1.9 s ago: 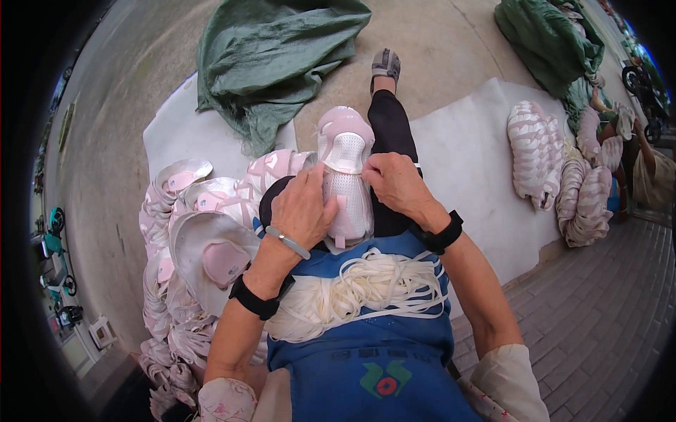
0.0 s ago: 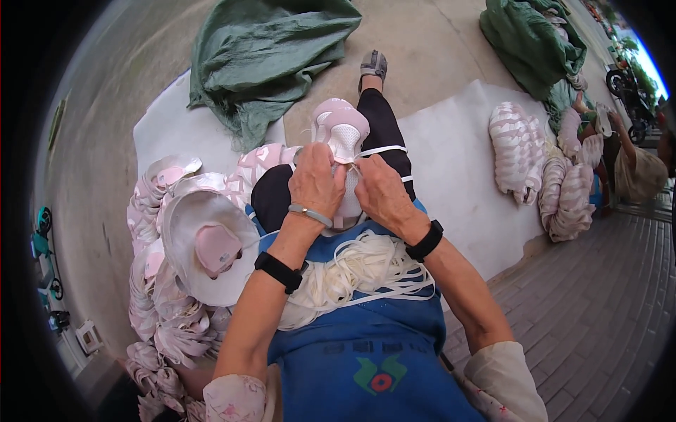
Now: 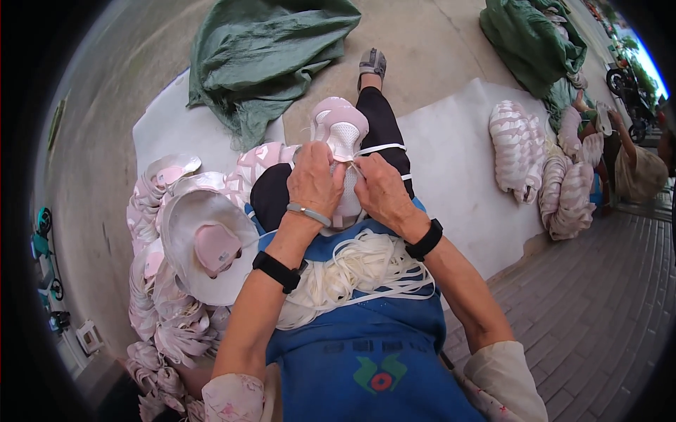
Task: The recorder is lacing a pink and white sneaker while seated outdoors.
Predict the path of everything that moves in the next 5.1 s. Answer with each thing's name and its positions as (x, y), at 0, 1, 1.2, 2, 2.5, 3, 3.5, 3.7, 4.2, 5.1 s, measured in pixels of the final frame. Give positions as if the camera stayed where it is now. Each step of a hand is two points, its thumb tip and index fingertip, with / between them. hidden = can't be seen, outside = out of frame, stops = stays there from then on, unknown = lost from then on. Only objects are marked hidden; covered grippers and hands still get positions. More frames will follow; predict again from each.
white flat shoelace: (361, 155) (355, 162) (357, 162) (360, 155) (372, 147) (343, 170) (330, 177) (322, 169) (356, 183) (446, 205)
left hand: (339, 165)/(327, 158) (336, 177)/(329, 164) (338, 178)/(329, 165) (337, 181)/(331, 171) (333, 178)/(327, 174) (327, 187)/(316, 158) (315, 176)/(316, 156) (312, 178)/(316, 163) (314, 174)/(310, 146) (347, 132)/(319, 123)
right hand: (359, 180)/(359, 167) (354, 183)/(353, 178) (353, 183)/(351, 174) (351, 184)/(346, 172) (348, 180)/(347, 169) (317, 256)/(318, 255) (327, 177)/(334, 169) (324, 179)/(332, 172) (361, 224)/(368, 223) (647, 255)/(636, 278)

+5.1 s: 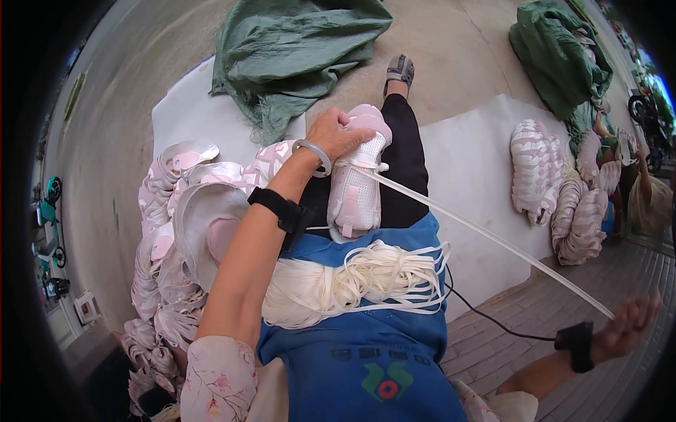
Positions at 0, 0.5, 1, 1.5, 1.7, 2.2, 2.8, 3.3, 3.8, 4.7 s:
white flat shoelace: (465, 223) (374, 177) (381, 192) (375, 180) (376, 195) (377, 188) (369, 201) (349, 194) (360, 195) (330, 179)
left hand: (375, 137)/(348, 124) (348, 165)/(342, 165) (344, 189)/(352, 213) (344, 194)/(350, 215) (347, 193)/(354, 207) (337, 202)/(349, 217) (364, 210)/(368, 222) (368, 222)/(364, 227) (349, 225)/(344, 231) (280, 181)/(295, 206)
right hand: (649, 299)/(635, 320) (386, 205)/(390, 190) (357, 214)/(361, 206) (364, 204)/(367, 199) (343, 243)/(347, 238) (383, 203)/(388, 202) (376, 232)/(381, 236) (379, 171)/(383, 172) (383, 171)/(384, 176) (384, 195)/(394, 184)

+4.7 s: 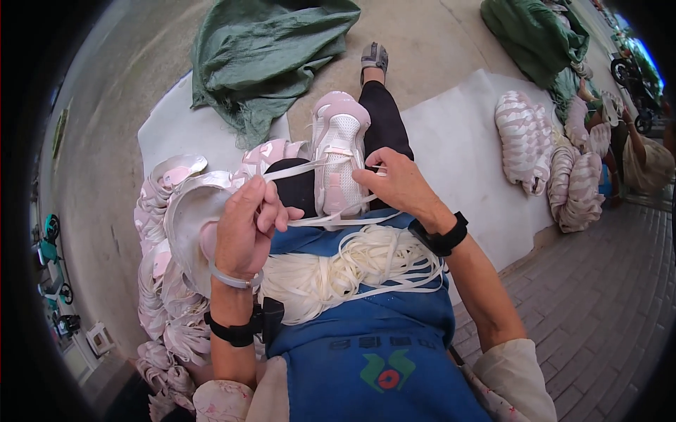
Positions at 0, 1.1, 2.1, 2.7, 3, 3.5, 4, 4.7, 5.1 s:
white flat shoelace: (306, 169) (347, 214) (351, 208) (346, 199) (342, 192) (334, 192) (338, 160) stops
left hand: (256, 176)/(273, 198) (214, 177)/(221, 180) (357, 280)/(360, 288) (373, 277)/(364, 280) (372, 279)/(361, 283) (326, 192)/(341, 202) (113, 297)/(116, 297) (252, 187)/(260, 175) (305, 170)/(301, 186)
right hand: (364, 178)/(374, 167) (504, 152)/(487, 146) (374, 175)/(381, 177) (348, 203)/(342, 201) (341, 212)/(341, 205) (342, 228)/(339, 235) (428, 168)/(420, 183) (379, 206)/(384, 200) (380, 178)/(381, 172)

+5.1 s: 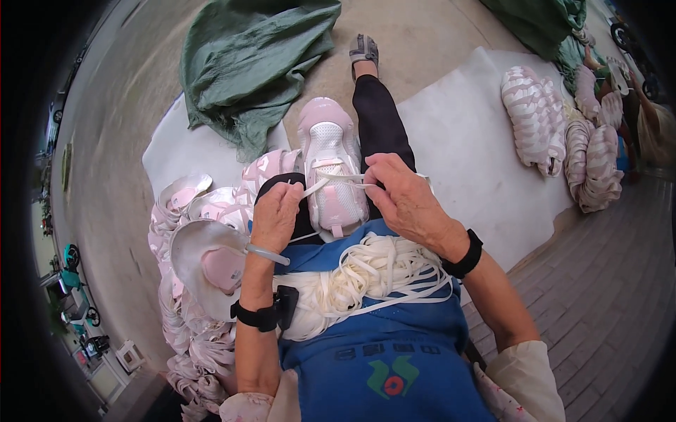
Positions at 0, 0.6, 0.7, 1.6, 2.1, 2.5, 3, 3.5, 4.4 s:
white flat shoelace: (328, 177) (329, 170) (329, 169) (329, 170) (329, 169) (329, 168) (329, 166) (331, 166) (337, 159)
left hand: (296, 186)/(296, 201) (289, 172)/(285, 168) (272, 178)/(272, 167) (301, 176)/(301, 180) (302, 174)/(305, 178) (303, 173)/(300, 176) (308, 177)/(302, 174) (310, 193)/(301, 170) (329, 184)/(311, 167)
right hand: (371, 188)/(372, 181) (376, 163)/(375, 161) (375, 171)/(374, 169) (368, 165)/(372, 165) (362, 169)/(364, 169) (359, 170)/(365, 171) (352, 171)/(360, 162) (356, 195)/(363, 178) (359, 185)/(351, 164)

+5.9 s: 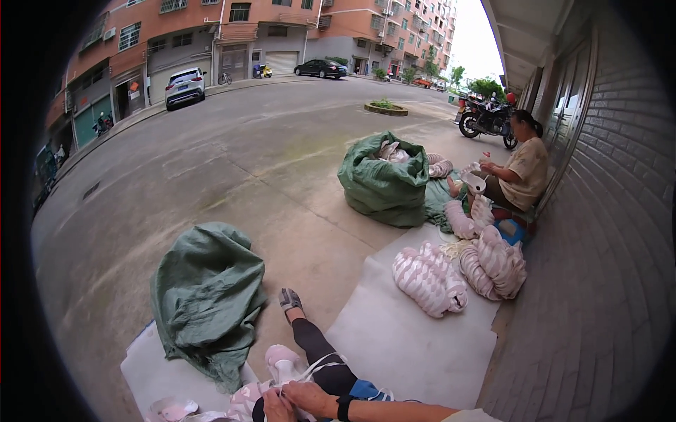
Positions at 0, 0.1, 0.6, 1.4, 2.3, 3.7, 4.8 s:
white flat shoelace: (306, 372) (307, 371) (305, 374) (327, 407) (323, 410) (302, 398) (306, 408)
left hand: (288, 395)/(279, 393) (287, 394)/(279, 390) (287, 391)/(278, 391) outside (306, 393)/(314, 408) (296, 409)/(294, 412) outside
right hand: (288, 395)/(289, 393) (287, 394)/(288, 393) (297, 397)/(298, 395) (333, 398)/(328, 413) outside (318, 390)/(324, 384) (329, 395)/(333, 387)

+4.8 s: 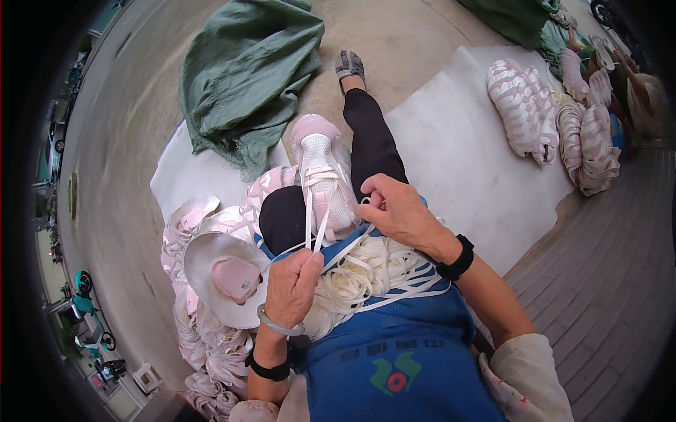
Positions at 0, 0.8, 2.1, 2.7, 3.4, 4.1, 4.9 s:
white flat shoelace: (322, 224) (331, 234) (324, 202) (317, 192) (323, 191) (325, 185) (327, 185)
left hand: (315, 254)/(311, 278) (363, 296)/(353, 305) (261, 240)/(269, 258) (142, 336)/(140, 326) (303, 201)/(303, 207) (266, 200)/(272, 195) (298, 198)/(298, 198)
right hand: (362, 207)/(372, 195) (362, 225)/(356, 219) (366, 234)/(362, 231) (414, 200)/(407, 194) (363, 195)/(363, 185) (372, 240)/(367, 226) (395, 209)/(391, 199)

